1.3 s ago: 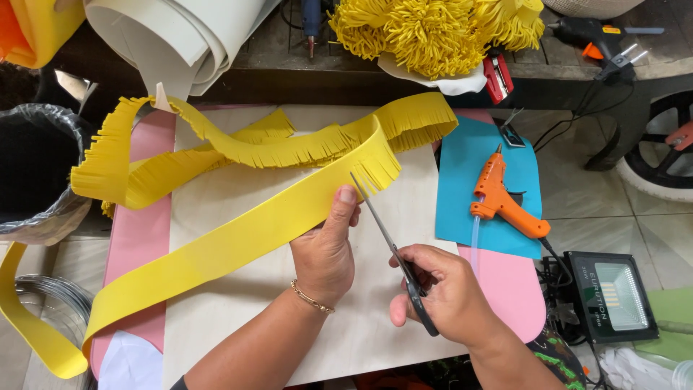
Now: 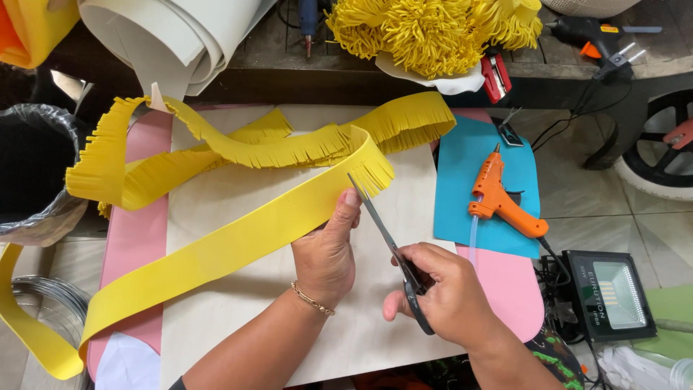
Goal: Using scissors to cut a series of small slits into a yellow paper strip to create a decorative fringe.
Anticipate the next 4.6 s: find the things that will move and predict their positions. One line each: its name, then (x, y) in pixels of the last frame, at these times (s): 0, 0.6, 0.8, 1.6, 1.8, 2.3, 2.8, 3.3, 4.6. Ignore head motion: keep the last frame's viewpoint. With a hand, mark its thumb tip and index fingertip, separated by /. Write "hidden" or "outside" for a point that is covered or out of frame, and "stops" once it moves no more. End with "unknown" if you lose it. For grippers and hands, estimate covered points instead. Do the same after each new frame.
long yellow paper strip: (323, 188) (312, 182) (318, 189) (314, 182) (320, 189) (316, 188) (322, 190) (305, 179) (308, 182)
left hand: (352, 194)/(346, 202) (331, 184)/(317, 173) (343, 190)/(334, 188) (336, 188)/(327, 181) (347, 194)/(342, 197) (336, 188)/(325, 178) (346, 193)/(340, 197) (323, 182)/(307, 169) (329, 186)/(309, 168)

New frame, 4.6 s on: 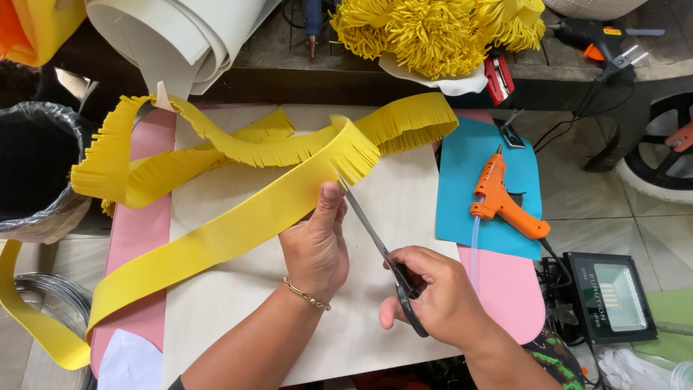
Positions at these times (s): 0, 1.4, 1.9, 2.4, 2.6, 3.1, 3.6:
long yellow paper strip: (311, 182) (324, 190) (313, 183) (319, 188) (326, 189) (310, 180) (325, 190)
left hand: (331, 186)/(312, 169) (353, 194)/(348, 194) (330, 186)/(317, 173) (342, 192)/(334, 185) (351, 194)/(342, 188) (329, 185)/(317, 173) (352, 194)/(346, 193)
right hand: (374, 316)/(389, 274) (384, 294)/(396, 276) (376, 315)/(389, 269) (376, 310)/(392, 269) (376, 307)/(393, 268) (376, 313)/(391, 274) (383, 303)/(393, 272)

